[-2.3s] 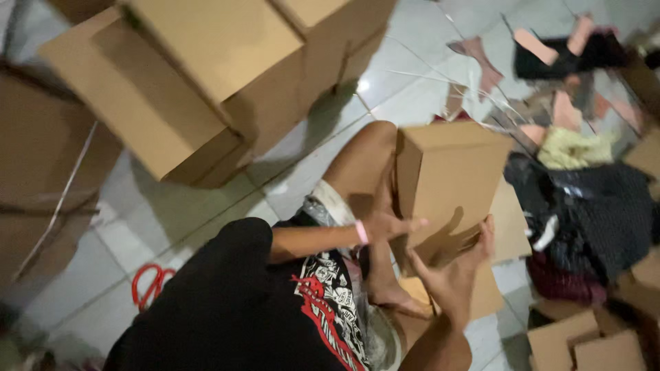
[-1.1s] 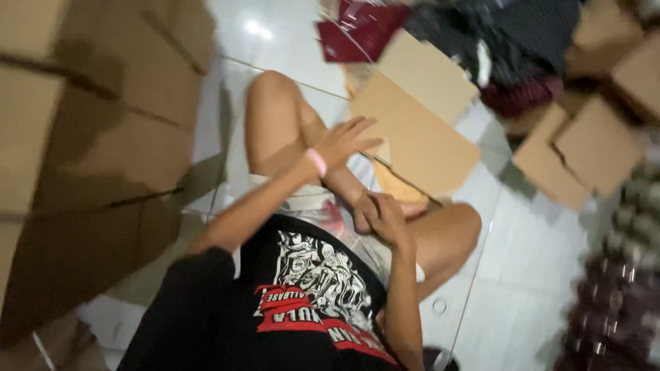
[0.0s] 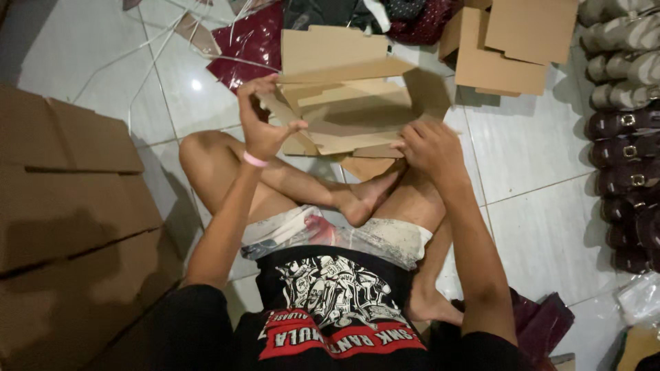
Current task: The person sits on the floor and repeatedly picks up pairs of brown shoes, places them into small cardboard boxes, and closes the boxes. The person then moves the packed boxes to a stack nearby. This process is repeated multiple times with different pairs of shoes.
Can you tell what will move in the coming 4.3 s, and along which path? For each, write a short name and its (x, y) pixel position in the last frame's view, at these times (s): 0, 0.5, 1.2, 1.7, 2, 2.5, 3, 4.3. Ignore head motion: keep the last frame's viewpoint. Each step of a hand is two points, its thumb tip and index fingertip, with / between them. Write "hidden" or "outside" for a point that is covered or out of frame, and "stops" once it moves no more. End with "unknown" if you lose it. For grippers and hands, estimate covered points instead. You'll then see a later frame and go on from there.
cardboard shoe box: (353, 108) (361, 113) (357, 117) (361, 118) (361, 117) (365, 114) (369, 104) (360, 126)
pair of brown buckled sandals: (625, 137) (625, 137) (625, 137) (625, 137) (625, 137) (625, 137) (625, 137) (494, 187)
left hand: (311, 129)/(273, 91) (322, 128)/(342, 104) (334, 122)/(340, 119) (338, 120)/(328, 94) (342, 121)/(333, 104) (269, 81)/(289, 78) (294, 68)/(279, 60) (457, 208)/(447, 173)
right hand: (390, 143)/(404, 136) (377, 119)/(393, 107) (390, 135)/(392, 123) (408, 113)/(408, 108) (389, 120)/(412, 91) (411, 132)/(429, 134) (398, 168)/(412, 140) (465, 205)/(492, 193)

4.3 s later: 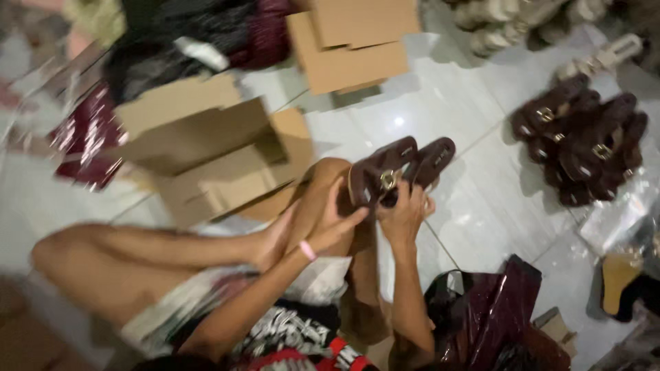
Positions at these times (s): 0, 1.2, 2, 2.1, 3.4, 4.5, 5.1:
cardboard shoe box: (219, 170) (219, 170) (219, 170) (219, 170) (219, 170) (236, 169) (236, 168)
pair of brown buckled sandals: (398, 173) (298, 291) (289, 258) (278, 229) (251, 174) stops
left hand: (363, 211)/(343, 177) (248, 362)/(243, 271) (257, 317)/(238, 252) (245, 287)/(229, 226) (228, 216)/(212, 161) (223, 201)/(187, 192) (213, 194)/(172, 175)
right hand: (379, 201)/(396, 181) (320, 328)/(308, 285) (319, 287)/(288, 235) (305, 253)/(279, 209) (289, 190)/(267, 143) (282, 176)/(302, 133) (280, 178)/(298, 134)

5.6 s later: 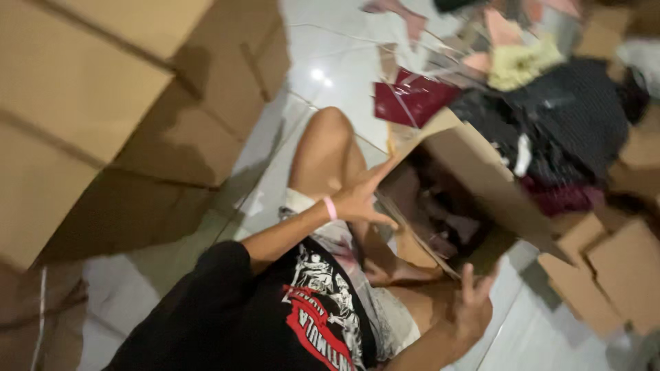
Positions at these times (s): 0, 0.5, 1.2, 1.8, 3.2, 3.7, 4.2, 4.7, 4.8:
cardboard shoe box: (459, 201) outside hidden hidden hidden hidden hidden hidden hidden
cardboard shoe box: hidden (404, 210) (404, 210) (404, 210) (475, 239) (468, 226) (454, 217) (455, 218) (457, 207)
left hand: (392, 226)/(396, 156) outside (446, 253)/(475, 271) (424, 193)/(438, 193) (417, 199)/(437, 190) (421, 197)/(428, 199) (430, 204)/(435, 187) (412, 142)/(425, 147) (424, 141)/(431, 151)
right hand: (467, 258)/(497, 254) outside (445, 223)/(441, 211) (385, 241)/(397, 226) (456, 234)/(469, 230) (452, 248)/(464, 240) (485, 241)/(494, 235) (467, 254)/(490, 245) (456, 262)/(481, 253)

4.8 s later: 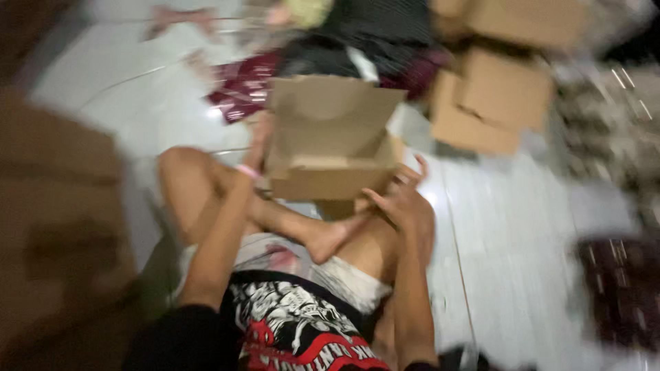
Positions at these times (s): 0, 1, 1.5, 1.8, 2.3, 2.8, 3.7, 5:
pair of brown buckled sandals: outside outside outside (557, 285) (360, 209) (298, 262) (308, 262) (348, 180)
left hand: (270, 116)/(285, 119) (417, 280)/(424, 266) (417, 277)/(418, 265) (435, 270)/(441, 252) (298, 206)/(305, 171) (292, 257)/(308, 228) (282, 306)/(294, 227) (311, 201)/(319, 156)
right hand: (375, 190)/(387, 167) (614, 310)/outside (592, 300)/(614, 314) (476, 279)/(501, 282) (387, 338)/(405, 298) (351, 304)/(339, 268) (357, 293)/(350, 244) (376, 199)/(383, 176)

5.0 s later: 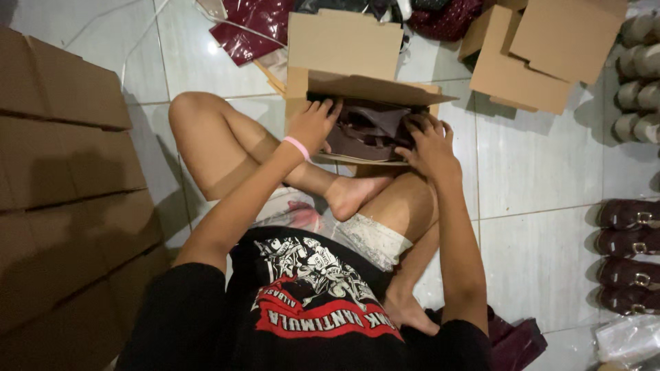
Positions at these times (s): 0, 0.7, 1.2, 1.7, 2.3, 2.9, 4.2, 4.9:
cardboard shoe box: (366, 115) (366, 115) (303, 81) outside hidden hidden hidden hidden
cardboard shoe box: hidden hidden hidden (349, 129) (349, 129) (369, 98) (358, 107) (353, 111)
pair of brown buckled sandals: (369, 130) (358, 129) (289, 112) hidden hidden hidden hidden hidden
left hand: (327, 151)/(338, 101) (322, 150)/(300, 120) (257, 166)/(156, 118) outside outside (335, 131)/(342, 131) (315, 106)/(315, 74) (324, 114)/(332, 113)
right hand: (397, 151)/(407, 126) (416, 139)/(431, 126) (392, 172)/(402, 133) (117, 123)/(61, 93) (323, 146)/(318, 132) (336, 170)/(338, 157) (369, 115)/(389, 100) (382, 127)/(383, 118)

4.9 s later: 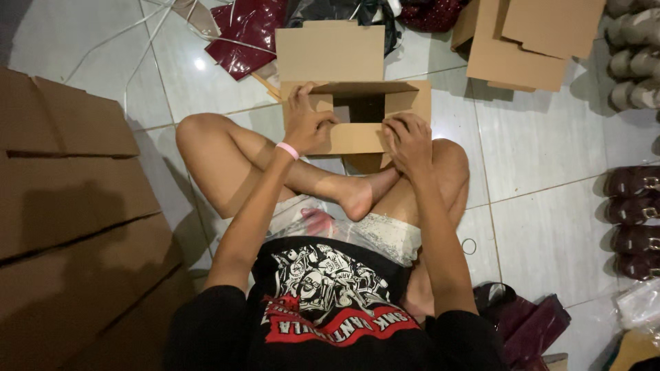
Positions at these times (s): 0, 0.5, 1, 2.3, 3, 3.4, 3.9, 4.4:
pair of brown buckled sandals: hidden hidden hidden (642, 193) (474, 194) (377, 209) (366, 226) (375, 237)
left hand: (327, 125)/(334, 122) (339, 128)/(328, 113) (317, 109)/(312, 100) (407, 174)/(409, 197) (443, 209)/(441, 175) (346, 179)/(353, 143) (333, 217)/(346, 196) (334, 270)/(364, 208)
right hand: (386, 131)/(387, 122) (413, 115)/(417, 103) (398, 119)/(415, 99) (584, 192)/(626, 191) (439, 229)/(475, 210) (409, 305)/(409, 263) (379, 278)/(383, 246) (384, 275)/(396, 216)

